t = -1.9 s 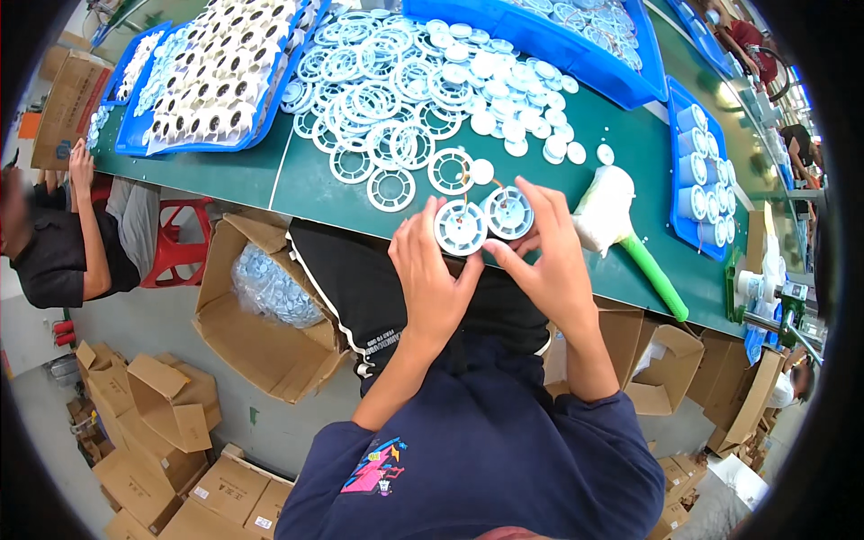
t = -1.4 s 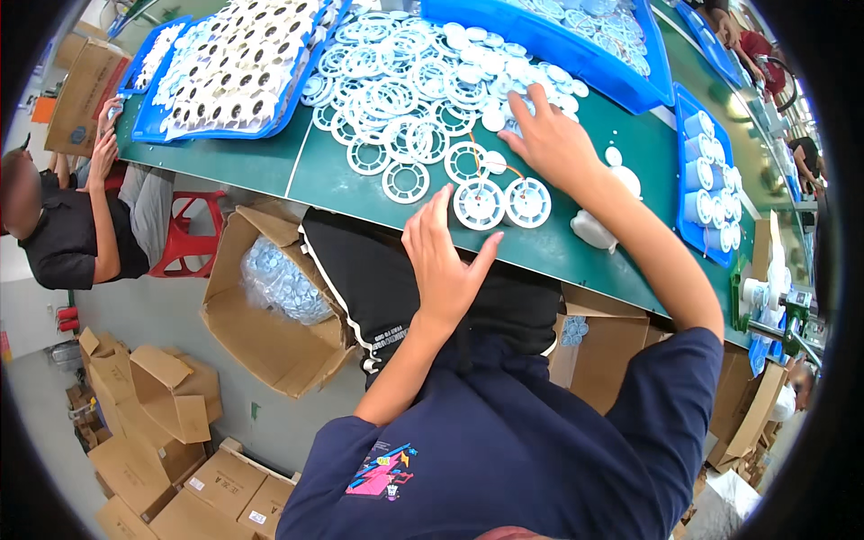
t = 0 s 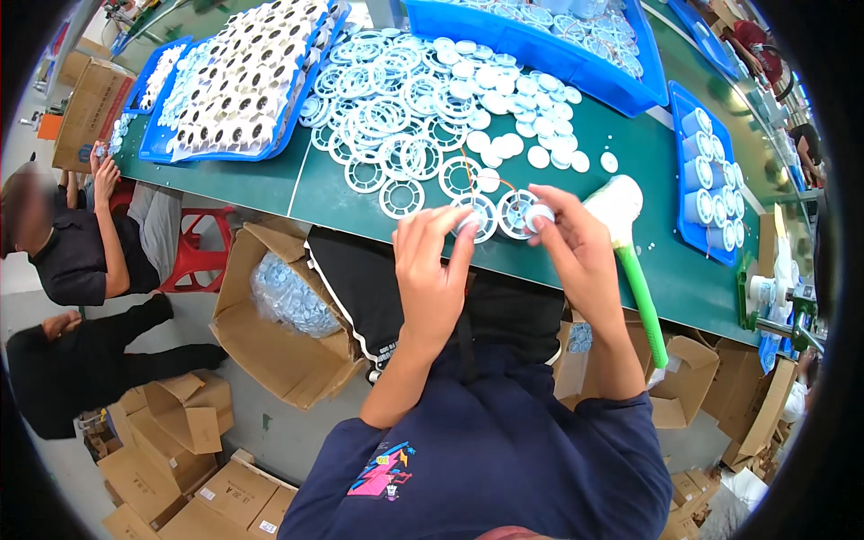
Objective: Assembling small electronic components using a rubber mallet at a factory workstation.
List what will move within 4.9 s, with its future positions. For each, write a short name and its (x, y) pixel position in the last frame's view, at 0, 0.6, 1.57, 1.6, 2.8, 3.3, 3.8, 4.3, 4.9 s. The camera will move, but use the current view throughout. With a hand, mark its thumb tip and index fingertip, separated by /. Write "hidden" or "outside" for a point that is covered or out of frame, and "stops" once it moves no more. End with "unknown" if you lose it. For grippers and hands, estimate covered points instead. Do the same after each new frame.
light blue cylindrical housing with wire: (474, 217) (474, 217) (474, 215) (473, 216) (476, 228) (482, 239) (482, 229) (484, 233) (485, 238)
small white round cap: (468, 220) (475, 217) (472, 211) (472, 211) (476, 223) (482, 236) (481, 226) (484, 231) (485, 235)
small white round cap: (539, 216) (518, 213) (505, 188) stops
light blue slotted plastic ring: hidden hidden hidden hidden (588, 231) (526, 246) (520, 235) (531, 245) (523, 252)
left hand: (471, 227)/(465, 211) (469, 215)/(467, 197) (485, 243)/(448, 195) (484, 240)/(447, 194) (484, 250)/(452, 209) (490, 259)/(460, 219) (489, 256)/(454, 207) (490, 260)/(463, 215) (492, 261)/(461, 218)
right hand: (534, 227)/(523, 202) (521, 209)/(515, 185) (523, 151)/(518, 134) (512, 148)/(506, 132) (572, 250)/(586, 208) (509, 250)/(528, 221) (517, 258)/(526, 219) (528, 271)/(542, 243) (510, 279)/(536, 226)

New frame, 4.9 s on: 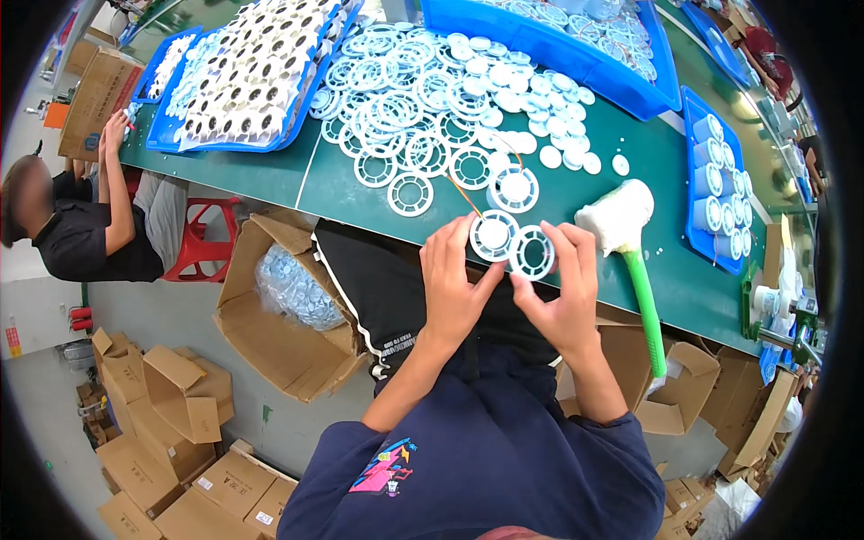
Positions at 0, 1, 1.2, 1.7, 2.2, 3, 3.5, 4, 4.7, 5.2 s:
light blue cylindrical housing with wire: (494, 236) (500, 243) (509, 251) (554, 251) (559, 251) (564, 249) (586, 236) (585, 238) (577, 232) (578, 234)
mallet with green handle and white wrapped head: (629, 247) (629, 247) (629, 247) (629, 247) (629, 247) (629, 249) (663, 241) (685, 250) (622, 304) (629, 250)
small white round cap: (494, 234) (503, 242) (512, 250) (554, 249) (557, 251) (564, 249) (585, 233) stops
light blue slotted plastic ring: (532, 252) (503, 240) (512, 248) (554, 249) (557, 251) (563, 249) (585, 233) stops
left hand: (501, 260)/(471, 215) (513, 266)/(475, 223) (521, 272)/(490, 228) (548, 271)/(535, 224) (560, 277)/(546, 220) (570, 279)/(550, 222) (587, 262)/(575, 205) (588, 263)/(577, 204) (567, 258)/(559, 194) (568, 255)/(559, 195)
right hand: (518, 279)/(546, 226) (490, 263)/(522, 218) (497, 271)/(530, 228) (536, 270)/(571, 231) (540, 271)/(573, 232) (611, 258)/(634, 227) (645, 242)/(663, 220) (660, 256)/(657, 230) (630, 291)/(628, 261) (638, 242)/(628, 209)

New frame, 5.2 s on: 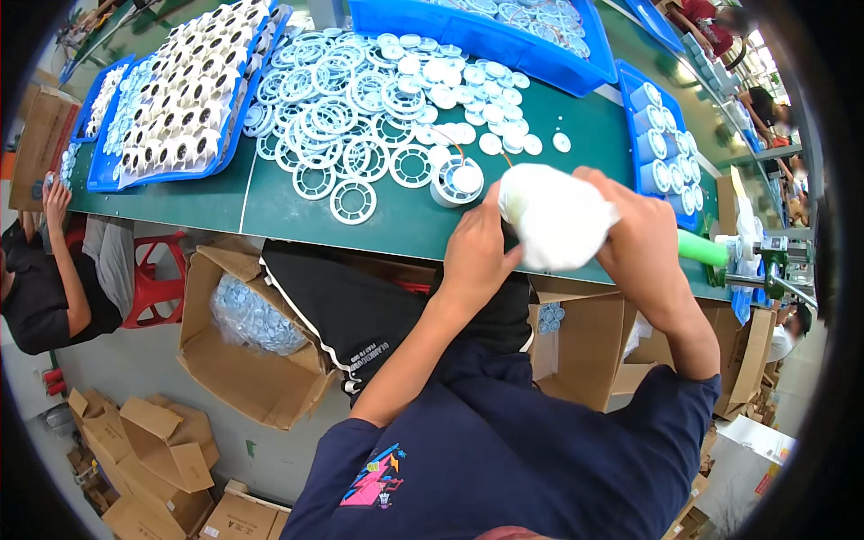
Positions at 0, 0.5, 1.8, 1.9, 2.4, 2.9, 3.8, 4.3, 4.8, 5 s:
light blue cylindrical housing with wire: (529, 216) (530, 217) (529, 219) (528, 227) (656, 206) (671, 203) (661, 189) stops
light blue cylindrical housing with wire: (456, 182) (456, 182) (456, 182) (456, 182) (456, 182) (456, 182) (470, 201) (472, 209) stops
mallet with green handle and white wrapped head: (587, 223) (600, 170) (620, 190) stops
small white round cap: (467, 178) (467, 178) (467, 178) (467, 178) (467, 178) (467, 178) (475, 203) stops
light blue slotted plastic ring: (534, 213) (536, 214) (527, 218) (527, 226) (667, 209) hidden hidden hidden hidden hidden
light blue slotted plastic ring: (412, 166) (412, 166) (412, 166) (412, 166) (412, 166) (412, 166) (412, 166) (417, 170) (516, 161) (533, 228)
left hand: (521, 239)/(504, 181) (531, 242)/(504, 182) (516, 246)/(511, 187) (513, 250)/(516, 192) (525, 266)/(515, 204) (480, 220)/(455, 175) (479, 214)/(471, 186) (481, 217)/(469, 191) (482, 227)/(473, 193) (487, 236)/(471, 185)
right hand: (591, 215)/(577, 185) (601, 181)/(600, 158) (512, 243)/(534, 191) (513, 246)/(531, 199) (651, 211)/(675, 193) (664, 196)/(687, 192) (427, 147)/(419, 135) (422, 164)/(413, 143) (542, 175)/(539, 161) (550, 247)/(542, 224)

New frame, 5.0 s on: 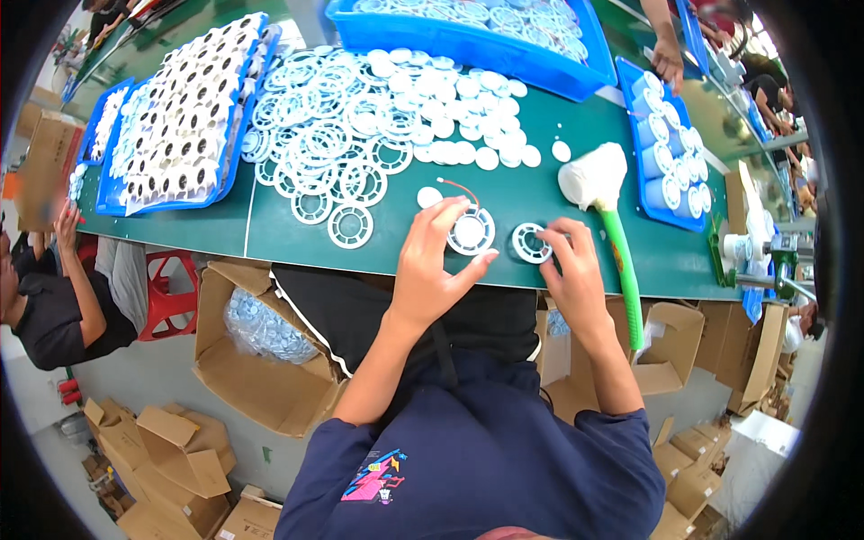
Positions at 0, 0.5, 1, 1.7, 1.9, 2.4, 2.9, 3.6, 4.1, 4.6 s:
mallet with green handle and white wrapped head: (606, 205) (606, 205) (606, 205) (606, 205) (606, 205) (606, 205) (598, 191) (577, 272) (504, 283) (527, 147)
light blue slotted plastic ring: (532, 243) (536, 236) (472, 237) (474, 233) (474, 231) (472, 231) (481, 231) stops
left hand: (485, 253)/(466, 204) (484, 261)/(456, 206) (473, 260)/(447, 199) (477, 254)/(451, 198) (477, 254)/(453, 200) (493, 253)/(457, 205) (496, 252)/(463, 203) (492, 255)/(435, 197) (488, 247)/(429, 197) (498, 248)/(428, 192)
right hand: (551, 259)/(542, 237) (529, 263)/(545, 218) (477, 267)/(480, 213) (472, 259)/(483, 208) (474, 258)/(484, 204) (570, 221)/(597, 183) (600, 220)/(595, 213) (582, 290)/(589, 260) (541, 294)/(535, 229) (554, 180)/(557, 167)

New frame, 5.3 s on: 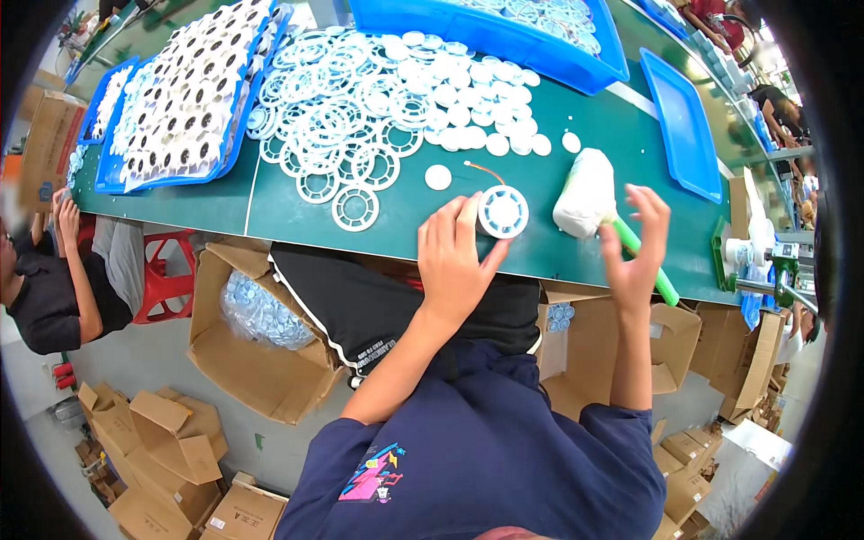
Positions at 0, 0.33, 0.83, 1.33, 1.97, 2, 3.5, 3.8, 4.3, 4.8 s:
light blue cylindrical housing with wire: (501, 213) (521, 204) (686, 155) (689, 165) stops
small white round cap: (504, 212) (527, 202) hidden hidden hidden hidden hidden hidden hidden hidden
light blue slotted plastic ring: (504, 212) (525, 201) (629, 178) (694, 166) stops
light blue cylindrical housing with wire: hidden hidden hidden hidden outside outside outside outside outside (482, 141)
light blue cylindrical housing with wire: hidden hidden hidden hidden outside outside outside outside outside (520, 169)
light blue cylindrical housing with wire: hidden hidden hidden hidden hidden hidden hidden outside outside (579, 181)
left hand: (502, 238)/(477, 195) (496, 244)/(480, 198) (493, 237)/(488, 209) (490, 236)/(486, 214) (492, 238)/(487, 215) (493, 239)/(488, 216) (494, 243)/(492, 221) (496, 243)/(493, 220) (498, 237)/(495, 218) (448, 210)/(440, 177)
right hand: (599, 228)/(625, 189) (512, 223)/(529, 167) (677, 148)/(695, 140) (658, 92)/(671, 84) outside outside outside outside outside (547, 160)/(514, 134)

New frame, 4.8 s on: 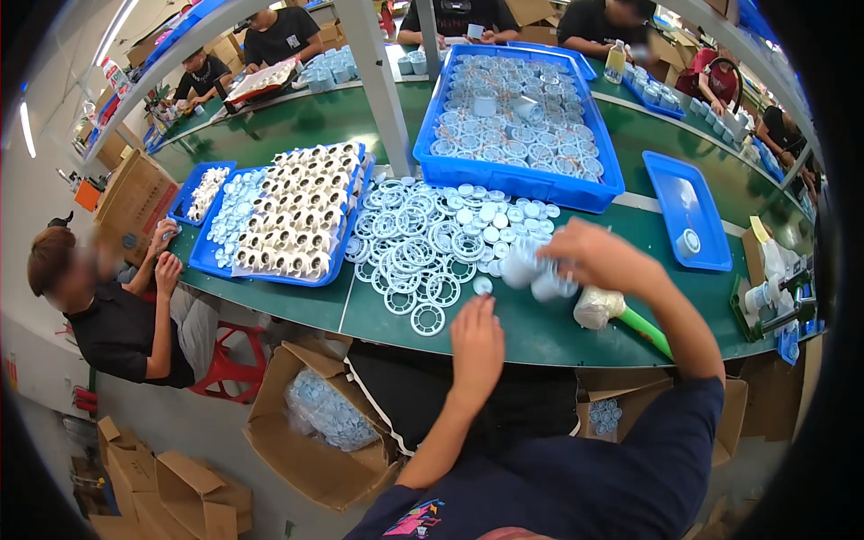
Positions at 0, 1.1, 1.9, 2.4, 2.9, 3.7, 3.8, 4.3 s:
light blue cylindrical housing with wire: (520, 266) (488, 325) (496, 323) (499, 319) stops
light blue cylindrical housing with wire: (547, 283) (535, 334) (539, 335) (539, 335) (539, 335) hidden hidden hidden
light blue cylindrical housing with wire: (566, 279) (543, 291) (525, 295) stops
small white round cap: hidden hidden (501, 265) (494, 316) stops
light blue slotted plastic ring: hidden (470, 243) (470, 243) (470, 243) (472, 241) (490, 306) (492, 308) (497, 312)
left hand: (496, 322)/(490, 296) (505, 338)/(474, 305) (510, 335)/(478, 308) (509, 331)/(479, 304) stops
right hand: (565, 273)/(539, 258) (543, 323)/(533, 308) (512, 276)/(510, 259) (498, 318)/(495, 312) (481, 258)/(480, 246) (484, 323)/(483, 282) (484, 326)/(487, 286) (485, 332)/(490, 290)

